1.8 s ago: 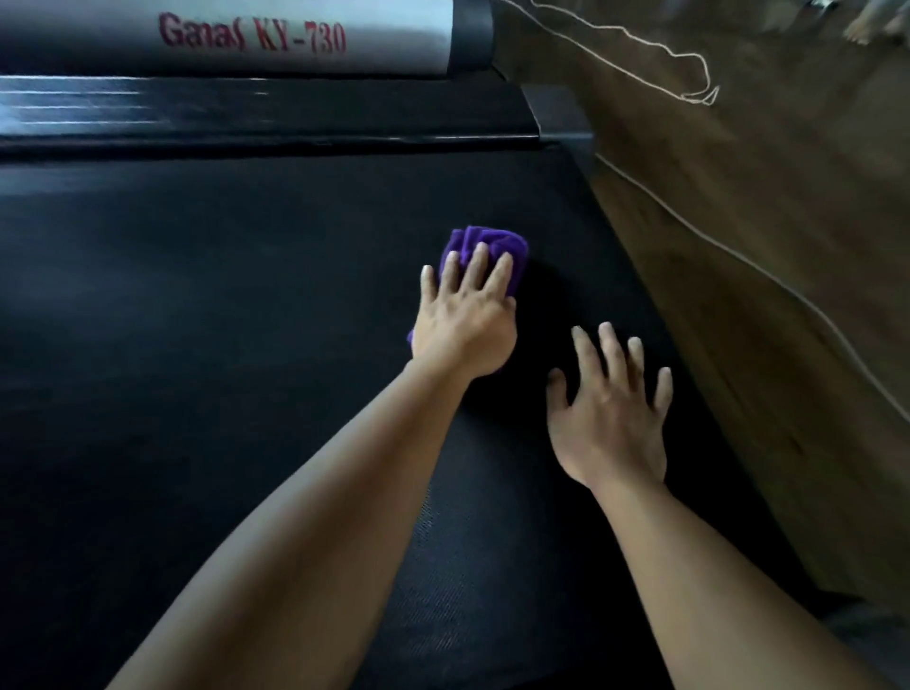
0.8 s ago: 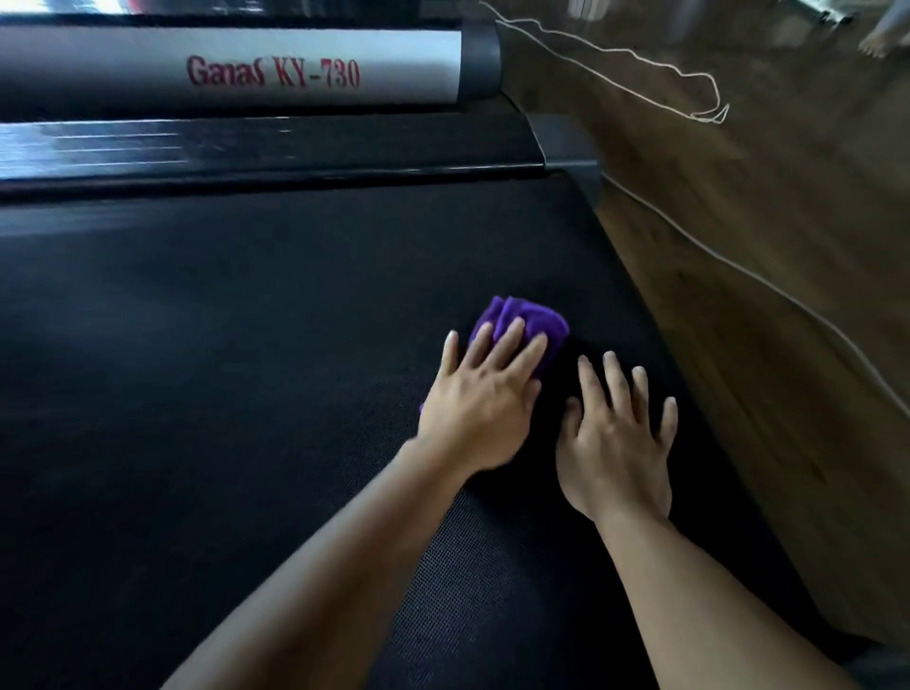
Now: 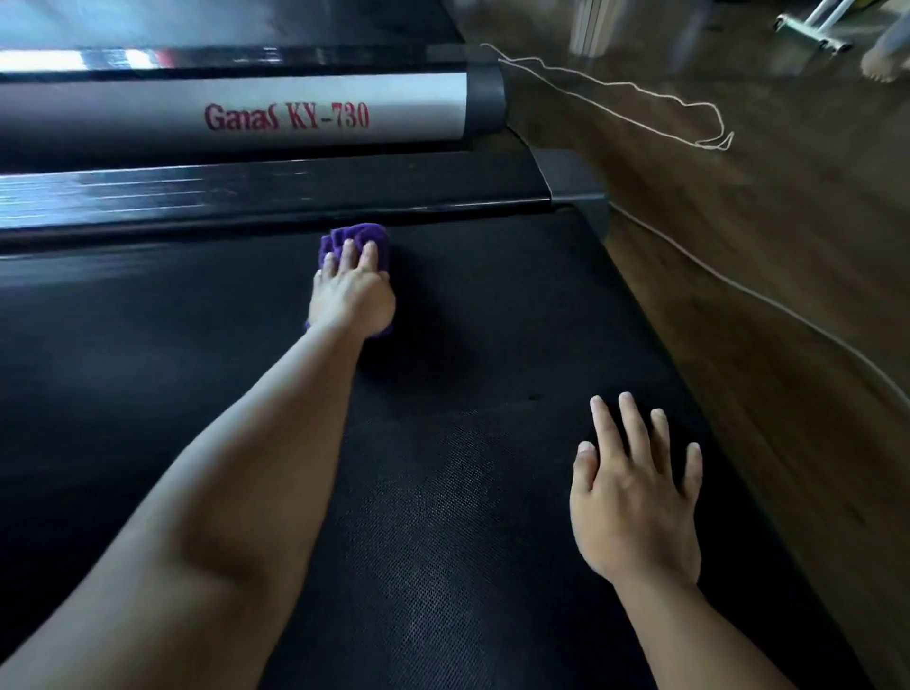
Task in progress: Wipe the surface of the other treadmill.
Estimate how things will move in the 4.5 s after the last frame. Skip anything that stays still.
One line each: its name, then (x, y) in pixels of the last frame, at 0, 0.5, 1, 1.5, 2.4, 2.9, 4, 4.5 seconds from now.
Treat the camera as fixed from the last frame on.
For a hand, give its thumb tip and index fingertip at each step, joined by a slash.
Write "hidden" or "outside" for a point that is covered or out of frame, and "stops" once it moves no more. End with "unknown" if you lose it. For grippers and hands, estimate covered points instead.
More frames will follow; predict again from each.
purple cloth: (354, 252) (364, 311) (438, 236) (498, 373) (632, 373) (478, 262) (655, 424) (502, 610)
left hand: (380, 272)/(365, 243) (372, 345)/(373, 303) (457, 261)/(452, 229) (498, 419)/(509, 366) (636, 416)/(654, 371) (484, 283)/(486, 249) (649, 472)/(678, 424) outside/(517, 614)
right hand: (590, 445)/(600, 403) (591, 444)/(604, 394) (589, 450)/(602, 411) (584, 446)/(600, 399) (671, 496)/(690, 437) (665, 496)/(686, 447) (693, 549)/(719, 485) outside/(730, 641)

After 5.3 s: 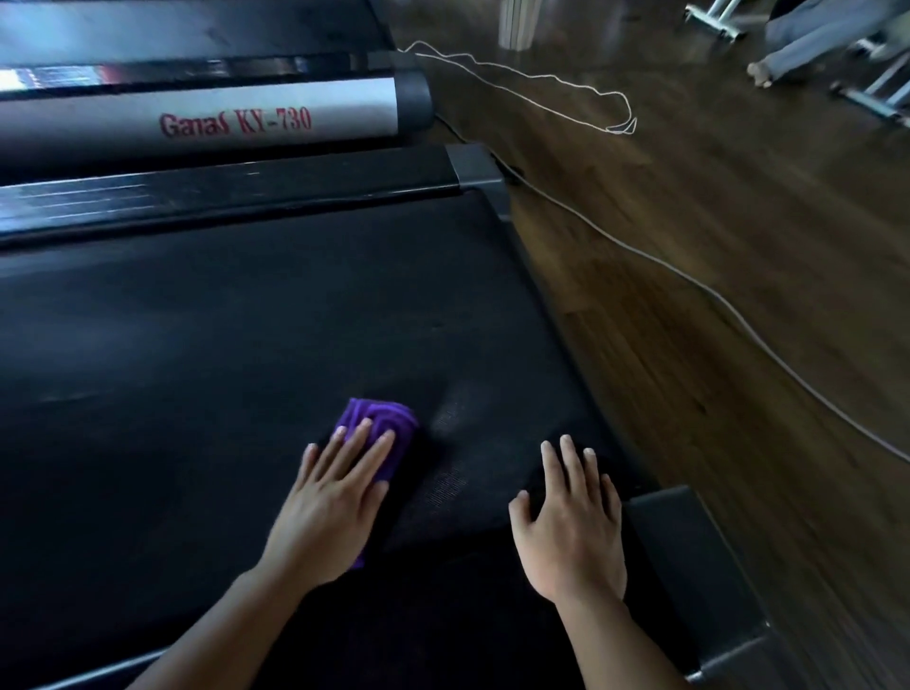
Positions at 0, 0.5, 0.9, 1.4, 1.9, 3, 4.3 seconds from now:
purple cloth: (374, 437) (470, 399) (327, 442) (92, 487) (32, 529) (119, 331) (173, 444)
left hand: (380, 486)/(386, 435) (482, 442)/(487, 396) (337, 488)/(343, 436) (120, 525)/(109, 472) (45, 585)/(61, 516) (150, 344)/(134, 313) (187, 492)/(194, 445)
right hand: (525, 492)/(549, 441) (519, 498)/(548, 448) (521, 495)/(545, 449) (305, 496)/(327, 448) (210, 557)/(246, 496) (245, 493)/(273, 443) (244, 487)/(261, 452)

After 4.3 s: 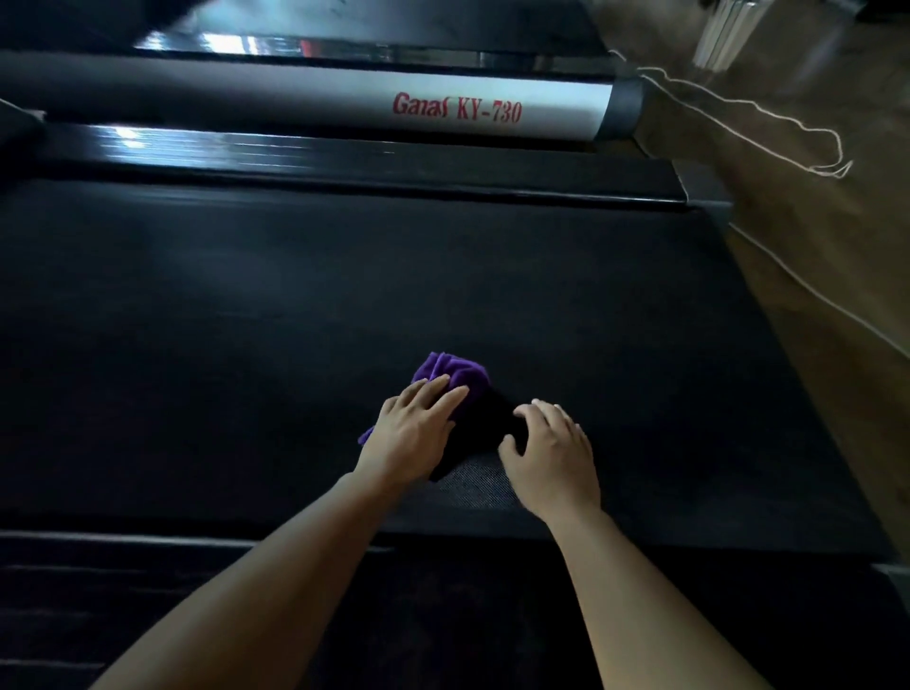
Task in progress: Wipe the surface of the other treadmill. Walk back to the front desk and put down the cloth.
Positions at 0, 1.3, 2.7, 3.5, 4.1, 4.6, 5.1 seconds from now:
purple cloth: (445, 381) (181, 435) hidden hidden hidden hidden hidden
left hand: (450, 425)/(459, 387) (176, 455)/(193, 382) unknown
right hand: (507, 435)/(516, 409) (333, 489)/(360, 474) unknown

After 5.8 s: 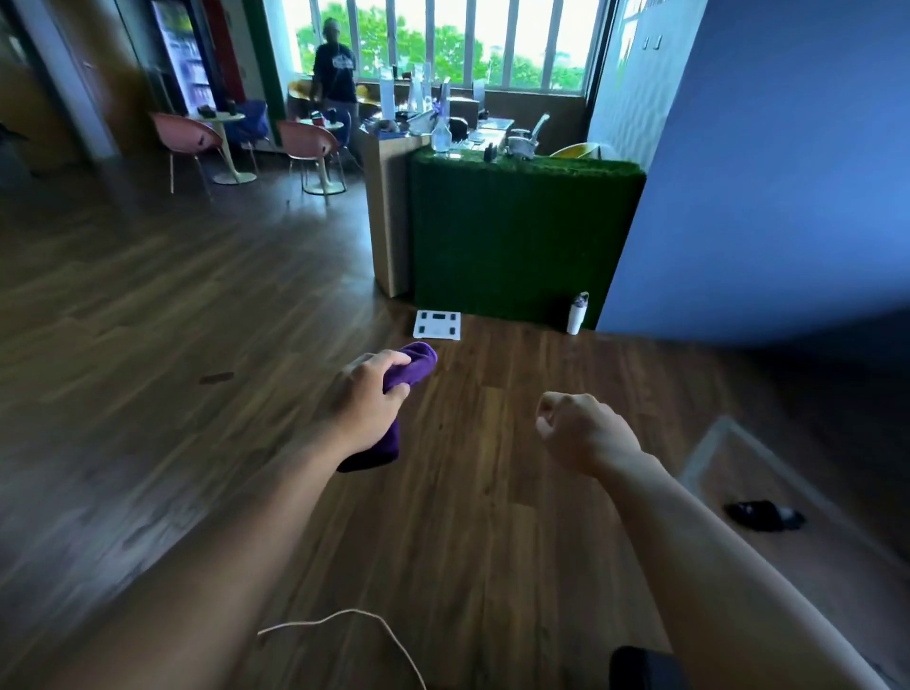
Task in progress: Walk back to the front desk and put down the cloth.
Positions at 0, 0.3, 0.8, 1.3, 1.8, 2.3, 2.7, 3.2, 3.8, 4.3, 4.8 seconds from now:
purple cloth: (404, 380) (410, 301) (455, 227) (511, 184) (528, 162) (550, 141) (574, 127) (587, 121) (604, 126) (624, 152) (624, 160)
left hand: (403, 388)/(408, 362) (412, 309)/(417, 291) (457, 227)/(462, 215) (512, 181)/(515, 173) (528, 161)/(532, 156) (551, 141)/(555, 136) (575, 127)/(579, 122) (587, 121)/(591, 117) (604, 125)/(608, 123) (623, 152)/(630, 151) (624, 166)/(629, 161)
right hand: (543, 413)/(540, 419) (520, 328)/(519, 337) (527, 254)/(528, 260) (572, 201)/(574, 208) (576, 175)/(577, 179) (586, 155)/(586, 160) (609, 137)/(609, 141) (615, 127)/(615, 132) (622, 134)/(621, 138) (628, 163)/(628, 167) (624, 172)/(630, 177)

